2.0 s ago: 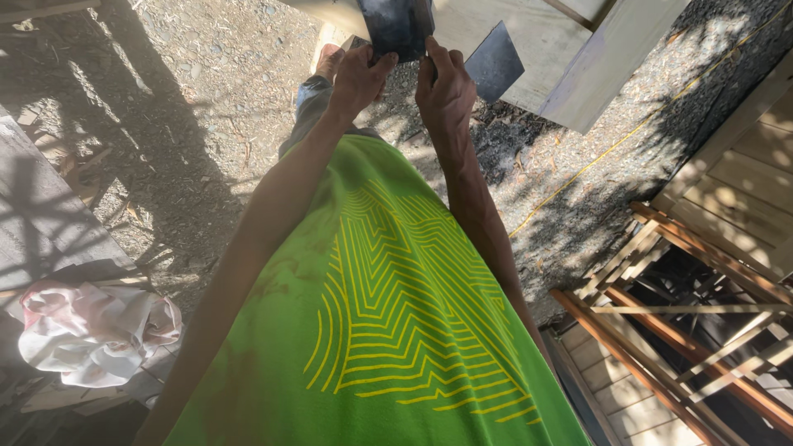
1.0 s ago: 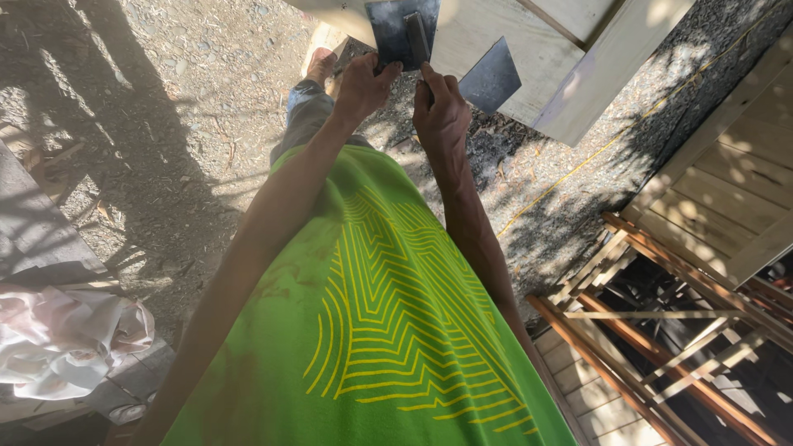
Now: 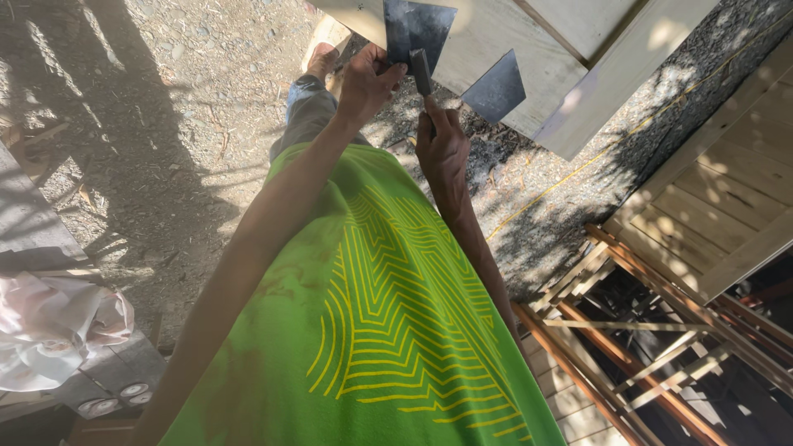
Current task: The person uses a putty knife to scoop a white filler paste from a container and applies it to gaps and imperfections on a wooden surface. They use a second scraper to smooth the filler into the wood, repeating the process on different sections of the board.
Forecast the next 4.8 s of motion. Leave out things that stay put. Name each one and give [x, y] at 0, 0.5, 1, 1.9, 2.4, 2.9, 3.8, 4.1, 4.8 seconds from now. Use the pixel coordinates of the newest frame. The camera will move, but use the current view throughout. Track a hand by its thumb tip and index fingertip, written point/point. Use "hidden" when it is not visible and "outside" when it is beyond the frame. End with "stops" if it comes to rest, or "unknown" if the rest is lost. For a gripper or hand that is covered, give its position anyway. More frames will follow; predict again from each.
flat metal scraper blade: [416, 33] [417, 32] [419, 29] [423, 21] [417, 44] [338, 34] [473, 112] [439, 138] [406, 40]
dark-handled chisel: [426, 94] [420, 83] [414, 55] [398, 45] [397, 68] [435, 161] [538, 191] [519, 209] [442, 181]
left hand: [403, 65]/[393, 67] [404, 62]/[389, 69] [404, 61]/[387, 69] [399, 56]/[387, 65] [398, 76]/[391, 81] [315, 52]/[314, 69] [439, 106]/[428, 94] [408, 126]/[394, 117] [372, 67]/[375, 73]
right hand: [426, 116]/[429, 102] [421, 97]/[424, 81] [413, 71]/[417, 56] [402, 74]/[402, 60] [399, 88]/[403, 74] [433, 180]/[436, 167] [526, 205]/[534, 199] [509, 212]/[512, 207] [448, 174]/[440, 171]

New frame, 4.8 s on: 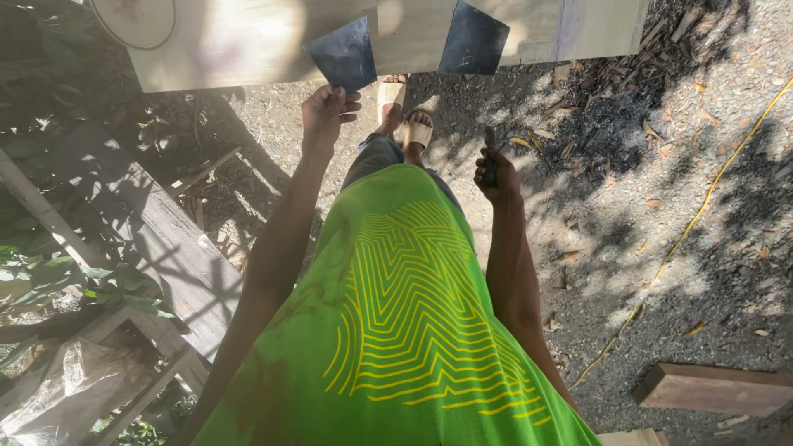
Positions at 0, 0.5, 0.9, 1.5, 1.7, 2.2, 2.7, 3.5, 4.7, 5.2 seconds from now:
flat metal scraper blade: [344, 55] [316, 47] stops
flat metal scraper blade: [473, 41] [473, 41] [475, 34] [425, 49] [425, 39] [427, 37] [427, 37] [425, 44] [424, 36] [421, 24]
dark-handled chisel: [489, 156] [586, 148] [531, 176] [501, 148] [447, 115] [433, 98] [448, 148] [457, 101] [455, 46] [454, 43]
left hand: [341, 92]/[348, 95] [338, 83]/[348, 88] [469, 66]/[475, 82] [410, 83]/[409, 83] [414, 75]/[415, 79] [425, 84]/[431, 95] [422, 109]/[425, 120] [426, 78]/[424, 85] [428, 65]/[433, 83] [427, 62]/[437, 82]
right hand: [492, 146]/[482, 147] [584, 173]/[580, 140] [544, 175]/[530, 169] [490, 164]/[496, 144] [447, 146]/[459, 119] [441, 126]/[439, 101] [455, 176]/[453, 154] [456, 131]/[461, 109] [452, 74]/[457, 51] [451, 73]/[456, 51]

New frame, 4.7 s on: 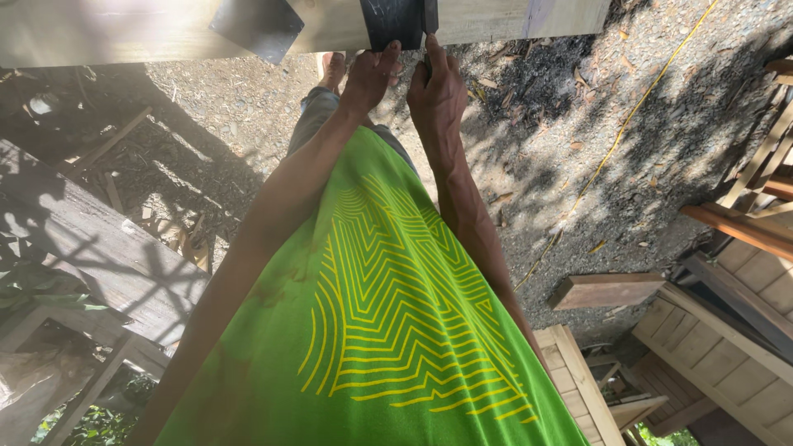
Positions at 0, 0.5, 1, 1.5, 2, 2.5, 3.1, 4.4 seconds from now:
dark-handled chisel: [430, 32] [431, 33] [423, 39] [425, 17] [419, 68] [418, 19] [409, 44] [393, 43]
right hand: [426, 64]/[432, 39] [427, 66]/[433, 42] [421, 70]/[424, 46] [421, 49]/[427, 24] [416, 93]/[419, 69] [418, 49]/[420, 25] [413, 73]/[412, 51] [398, 72]/[397, 49]

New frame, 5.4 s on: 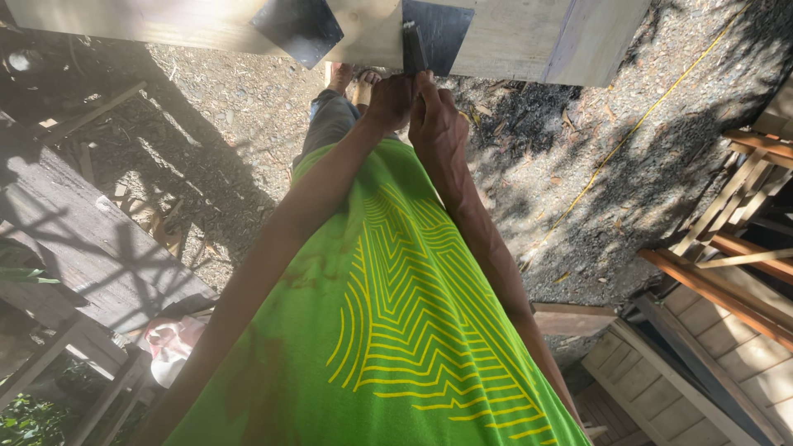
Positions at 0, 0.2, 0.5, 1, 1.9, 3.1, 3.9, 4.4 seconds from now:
flat metal scraper blade: [436, 36] [439, 35] [440, 39] [438, 38] [438, 41] [437, 35] [433, 50] [360, 94]
dark-handled chisel: [419, 68] [413, 52] [417, 78] [414, 78] [418, 87] [418, 63] [440, 75] [462, 109]
left hand: [425, 92]/[419, 88] [422, 93]/[418, 88] [428, 82]/[418, 89] [430, 78]/[418, 91] [433, 77]/[425, 93] [433, 85]/[428, 86] [422, 90]/[427, 98] [354, 125]/[353, 119]
right hand: [420, 91]/[423, 73] [417, 81]/[420, 61] [416, 102]/[418, 82] [417, 110]/[418, 92] [421, 107]/[423, 90] [423, 81]/[427, 65] [441, 98]/[448, 81] [455, 121]/[463, 115]

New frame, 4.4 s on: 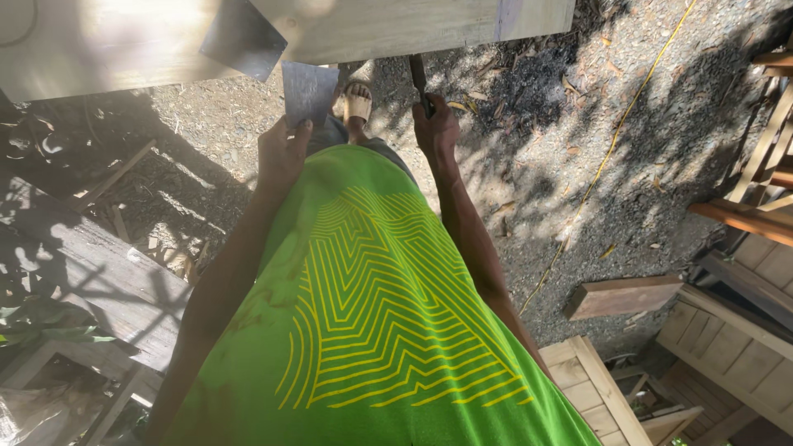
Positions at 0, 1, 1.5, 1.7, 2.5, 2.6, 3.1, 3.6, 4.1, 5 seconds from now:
flat metal scraper blade: [309, 94] [380, 35] [372, 26] [371, 24] [370, 22] [369, 20] [368, 21] [371, 20] [370, 25] [366, 26]
dark-handled chisel: [421, 89] [444, 119] [405, 88] [403, 48] [402, 21] [404, 22] [407, 47] [412, 68] [412, 30] [396, 41]
left hand: [309, 125]/[309, 120] [399, 116]/[400, 86] [378, 93]/[377, 59] [373, 94]/[377, 57] [371, 92]/[376, 54] [371, 91]/[374, 54] [370, 94]/[375, 55] [366, 96]/[373, 57] [364, 99]/[373, 59] [362, 100]/[367, 60]
right hand: [417, 102]/[425, 95] [439, 140]/[447, 121] [409, 112]/[409, 89] [407, 72]/[406, 52] [405, 45]/[407, 25] [408, 50]/[409, 29] [410, 66]/[410, 48] [414, 81]/[415, 60] [415, 52]/[416, 33] [402, 59]/[400, 39]

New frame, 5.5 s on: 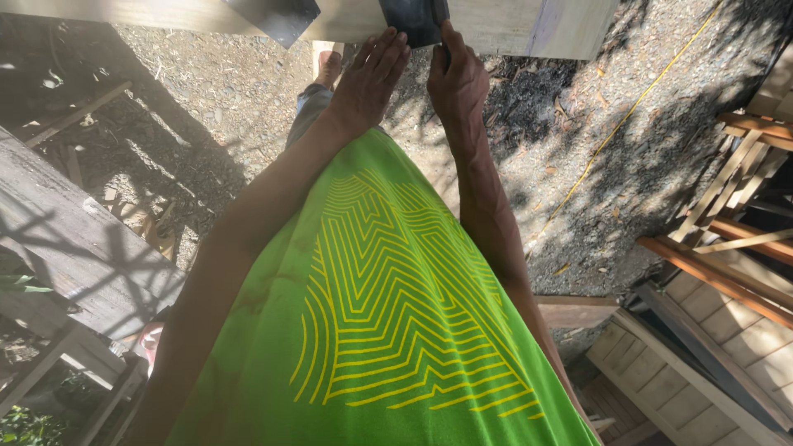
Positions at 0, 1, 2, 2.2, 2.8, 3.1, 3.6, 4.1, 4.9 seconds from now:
flat metal scraper blade: [413, 16] [415, 7] [417, 7] outside [412, 7] [424, 18] [420, 9] [413, 5] outside
dark-handled chisel: [442, 24] [432, 63] [421, 35] [418, 39] [413, 33] [421, 68] [396, 24] [404, 37] [429, 6]
left hand: [383, 90]/[402, 49] [394, 83]/[407, 45] [390, 85]/[405, 47] [392, 77]/[405, 38] [389, 86]/[401, 47] [391, 100]/[410, 58] [390, 96]/[396, 69] [384, 96]/[397, 51] [388, 82]/[401, 31]
right hand: [444, 51]/[446, 34] [434, 86]/[436, 64] [425, 58]/[425, 36] [425, 59]/[426, 39] [419, 61]/[418, 41] [423, 84]/[423, 65] [405, 52]/[404, 33] [404, 49]/[409, 28] [424, 49]/[432, 29]

